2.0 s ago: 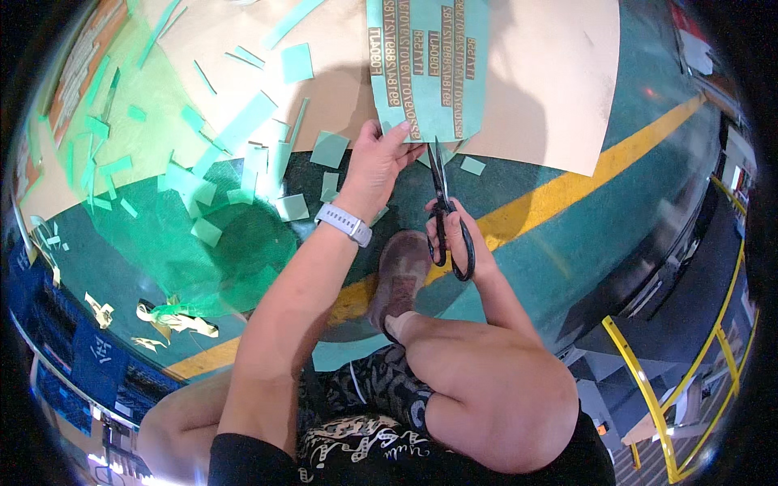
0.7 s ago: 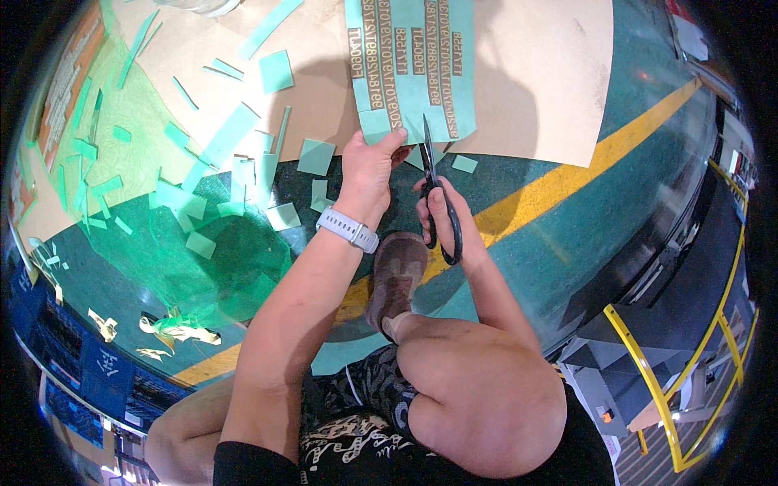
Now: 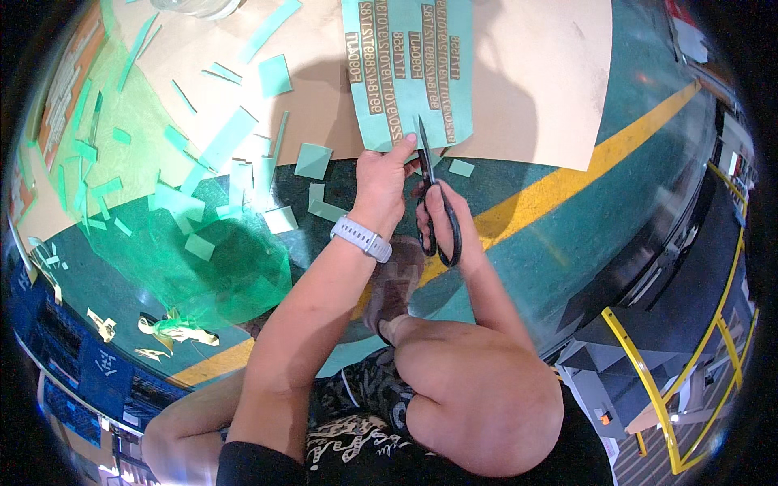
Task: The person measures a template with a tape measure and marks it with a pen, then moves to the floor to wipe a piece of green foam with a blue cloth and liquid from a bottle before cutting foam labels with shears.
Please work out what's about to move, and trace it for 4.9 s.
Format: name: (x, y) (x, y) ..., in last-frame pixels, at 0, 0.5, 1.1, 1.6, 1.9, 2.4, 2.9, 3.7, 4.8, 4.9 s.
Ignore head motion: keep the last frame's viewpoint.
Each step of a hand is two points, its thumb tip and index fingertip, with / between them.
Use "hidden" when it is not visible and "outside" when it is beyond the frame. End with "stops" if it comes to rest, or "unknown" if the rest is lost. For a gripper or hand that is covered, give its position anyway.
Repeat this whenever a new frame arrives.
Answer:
black shears: (432, 188) (435, 177) (441, 166) (439, 160) (442, 155) (438, 152) (439, 140) (457, 139) (429, 125) (431, 123)
green foam label sheet: (408, 70) (409, 71) (411, 68) (411, 69) (412, 71) (411, 68) (409, 63) (421, 52) (398, 54) (399, 52)
left hand: (416, 134)/(411, 132) (418, 134)/(416, 136) (418, 135)/(420, 132) (424, 134)/(422, 128) (425, 136)/(424, 130) (417, 133)/(418, 131) (416, 135)/(421, 130) (440, 142)/(444, 133) (403, 126)/(402, 117) (402, 126)/(401, 118)
right hand: (430, 185)/(421, 203) (433, 171)/(427, 196) (439, 152)/(424, 179) (436, 146)/(426, 176) (437, 139)/(427, 170) (429, 140)/(431, 163) (429, 131)/(430, 151) (458, 126)/(448, 138) (424, 114)/(426, 135) (424, 112)/(425, 134)

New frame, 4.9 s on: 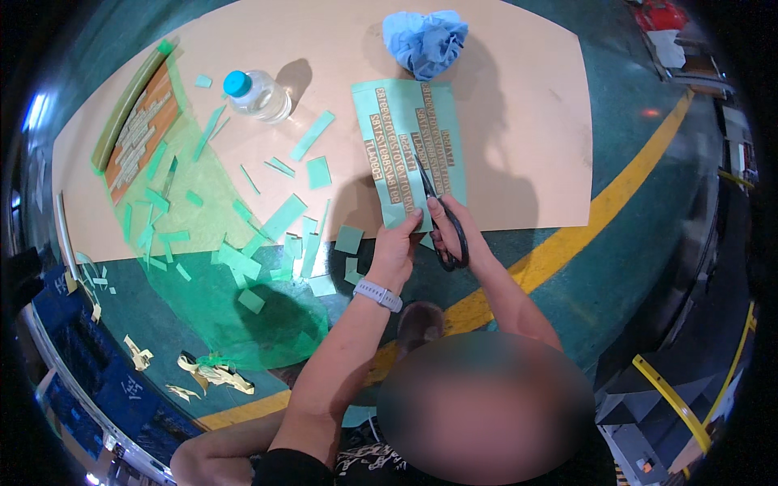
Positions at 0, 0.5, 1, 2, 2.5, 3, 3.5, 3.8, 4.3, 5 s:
black shears: (435, 207) (436, 200) (437, 192) (432, 176) (428, 169) (424, 153) (420, 140) (415, 134) (417, 124) (434, 117)
green foam label sheet: (408, 152) (409, 150) (406, 152) (401, 150) (395, 150) (393, 149) (394, 150) (389, 149) (392, 152) (397, 144)
left hand: (415, 210)/(414, 204) (415, 211)/(414, 205) (413, 212)/(414, 206) (417, 212)/(413, 203) (417, 214)/(414, 203) (415, 216)/(411, 204) (420, 219)/(417, 209) (415, 221)/(412, 212) (418, 224)/(415, 215) (431, 208)/(426, 191)
right hand: (428, 199)/(433, 216) (426, 188)/(433, 209) (426, 179)/(432, 201) (421, 158)/(423, 183) (418, 149)/(421, 176) (412, 138)/(416, 164) (405, 121)/(410, 148) (400, 118)/(407, 146) (396, 102)/(396, 130) (420, 91)/(409, 116)

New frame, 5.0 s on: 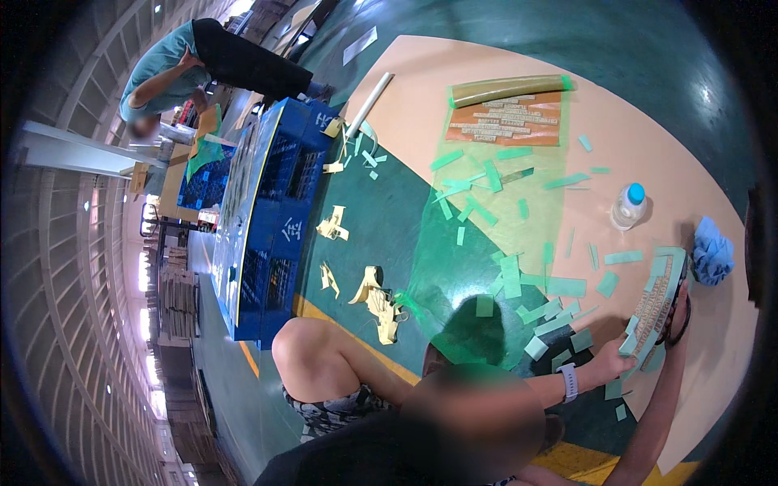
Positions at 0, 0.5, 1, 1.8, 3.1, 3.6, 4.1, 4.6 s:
black shears: (678, 306) (681, 307) (678, 346) (700, 318) (572, 429) (579, 407) stops
green foam label sheet: (653, 304) (643, 314) (629, 314) (646, 310) (624, 314) (625, 320) stops
left hand: (634, 361)/(639, 348) (617, 355)/(618, 336) (581, 333)/(605, 306) (596, 314)/(600, 319) (593, 359)/(595, 361) (598, 367)/(598, 367) stops
right hand: (685, 282)/(668, 292) (682, 292)/(671, 291) (672, 330)/(673, 325) (687, 311)/(694, 302) (578, 425)/(568, 421) (583, 402)/(570, 399) stops

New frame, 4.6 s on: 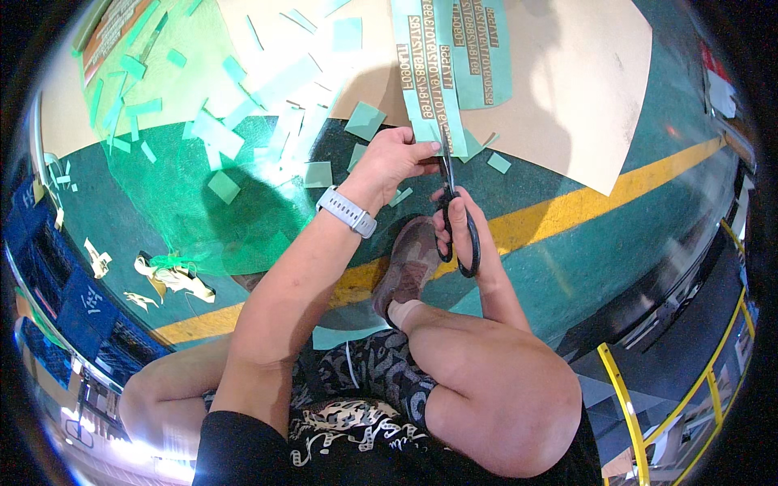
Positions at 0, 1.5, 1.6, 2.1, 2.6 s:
left hand: (437, 143)/(440, 143) (435, 145)/(442, 140) (435, 145)/(442, 140) (431, 116)/(435, 114) (429, 117)/(433, 113)

